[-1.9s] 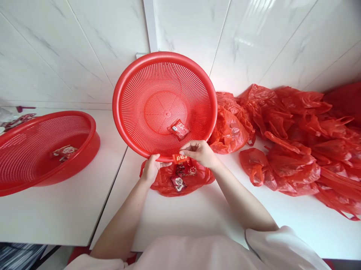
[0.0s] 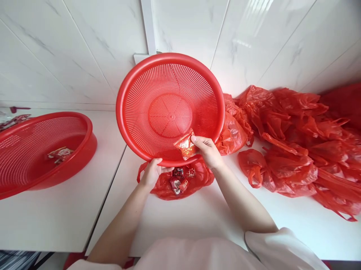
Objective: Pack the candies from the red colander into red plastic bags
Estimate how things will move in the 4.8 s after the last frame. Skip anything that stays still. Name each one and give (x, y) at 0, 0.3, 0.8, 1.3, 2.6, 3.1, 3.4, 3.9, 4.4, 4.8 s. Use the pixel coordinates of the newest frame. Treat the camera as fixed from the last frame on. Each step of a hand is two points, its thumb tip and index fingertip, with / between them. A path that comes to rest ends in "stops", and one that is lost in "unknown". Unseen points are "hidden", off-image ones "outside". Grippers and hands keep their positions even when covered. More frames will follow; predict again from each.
small red colander: (170, 111) (146, 109) (135, 125) (133, 130) stops
large red and gold snack packet: (187, 146) (186, 147) (180, 157) (181, 156) (174, 159) (176, 168) (175, 171) (181, 179) (179, 176) (178, 169)
left hand: (162, 157)/(168, 156) (140, 149)/(144, 148) (136, 149)/(145, 152) (143, 151)/(147, 161) (174, 166)/(175, 164) (175, 166)/(175, 170) (177, 168)/(171, 174) (179, 174)/(165, 181) (175, 167)/(174, 171) (174, 164)/(173, 164)
right hand: (192, 137)/(187, 146) (192, 138)/(189, 149) (182, 148)/(181, 152) (182, 150)/(184, 153) (176, 157)/(173, 156) (176, 158)/(177, 158) (176, 159)/(174, 152) (177, 164)/(172, 155) (176, 163)/(171, 157) (179, 160)/(171, 154)

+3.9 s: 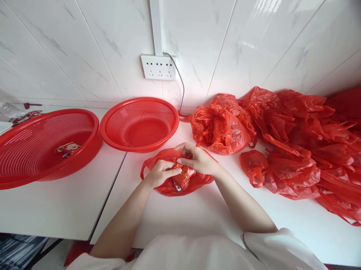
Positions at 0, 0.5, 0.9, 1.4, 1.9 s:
large red and gold snack packet: (183, 175) (181, 172) (180, 165) stops
left hand: (181, 170)/(168, 176) (178, 163)/(176, 167) (176, 160)/(176, 160) (177, 162)/(176, 163) (177, 164)/(172, 168)

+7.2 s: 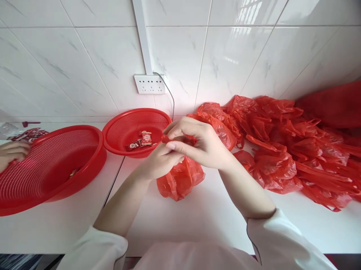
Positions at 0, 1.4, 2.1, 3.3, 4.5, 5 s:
red plastic bag: (180, 174) (177, 167) (183, 150) (184, 165) (345, 134) (345, 134)
red plastic bag: hidden hidden hidden hidden (266, 112) (254, 104)
left hand: (190, 147)/(181, 153) (170, 150)/(177, 148) (151, 154)/(147, 156) (159, 154)/(159, 151) (160, 154)/(159, 152) (163, 156)/(161, 157)
right hand: (174, 143)/(172, 142) (182, 148)/(174, 135) (219, 128)/(216, 127) (195, 169)/(186, 162) (252, 126)/(261, 120) (283, 105)/(285, 109)

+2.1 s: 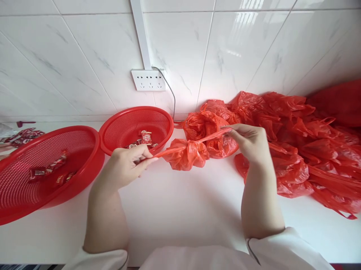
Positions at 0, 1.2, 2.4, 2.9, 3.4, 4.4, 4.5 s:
red plastic bag: (186, 154) (186, 168) outside stops
red plastic bag: hidden hidden (274, 110) (264, 102) (246, 137) (196, 144) (192, 143)
left hand: (151, 161)/(146, 163) (160, 160)/(160, 155) (161, 159)/(160, 157) (165, 162)/(163, 162) (180, 163)/(176, 153) (175, 163)/(174, 166) (177, 162)/(177, 166)
right hand: (227, 130)/(223, 129) (199, 174)/(189, 165) (259, 125)/(269, 118) (297, 103)/(300, 108) (280, 119)/(283, 141) (244, 128)/(222, 128) (215, 142)/(206, 130)

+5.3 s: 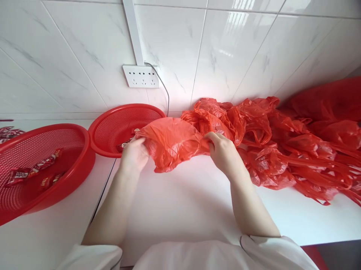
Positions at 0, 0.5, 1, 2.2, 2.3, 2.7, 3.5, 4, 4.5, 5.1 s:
small red colander: (127, 130) (127, 130) (127, 130) (127, 130) (127, 130) (127, 130) (129, 134) (149, 126) (148, 114) (157, 109)
red plastic bag: (171, 143) (176, 158) (181, 162) (176, 180) (176, 183) (174, 177) (169, 177) (167, 181) stops
dark red and white wrapped candy: hidden hidden hidden hidden hidden hidden hidden (162, 145) (175, 142) (177, 149)
red candy with white heart label: (125, 145) (125, 145) (125, 145) (125, 145) (125, 145) (125, 145) (125, 145) (138, 135) (151, 152) (153, 151)
red snack packet with cream edges: (140, 137) (140, 137) (140, 137) (140, 137) (140, 137) (140, 137) (140, 137) (156, 130) (171, 145) (166, 145)
left hand: (148, 136)/(151, 130) (160, 136)/(167, 136) (161, 148)/(162, 144) (149, 192)/(164, 171) (157, 188)/(166, 170) (162, 192)/(173, 164) (135, 149)/(149, 158) (151, 162)/(152, 162) (158, 167)/(161, 161) (158, 168)/(160, 166)
right hand: (212, 144)/(204, 144) (182, 158)/(179, 147) (197, 143)/(191, 137) unknown

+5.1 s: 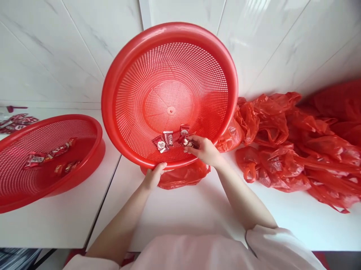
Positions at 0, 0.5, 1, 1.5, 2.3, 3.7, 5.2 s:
small red colander: (170, 99) (142, 102) (150, 101) (178, 107) (137, 101) (156, 105) (156, 106)
dark red and white wrapped candy: (187, 143) (186, 153) (172, 168) stops
red candy with white heart label: (161, 144) (147, 142) (151, 143) (166, 151) (183, 160) (184, 171) (184, 171)
red snack packet with cream edges: (175, 138) (171, 137) (175, 140) (191, 146) (170, 136) (184, 147) (182, 150)
left hand: (166, 162)/(167, 159) (155, 154)/(153, 144) (159, 157)/(161, 149) (170, 165)/(172, 155) (155, 154)/(154, 143) (162, 158)/(163, 147) (161, 157)/(163, 150)
right hand: (185, 149)/(183, 142) (184, 158)/(181, 157) (185, 148)/(182, 150) (170, 166)/(164, 152) (186, 158)/(183, 154) (185, 153)/(181, 143) (185, 154)/(182, 150)

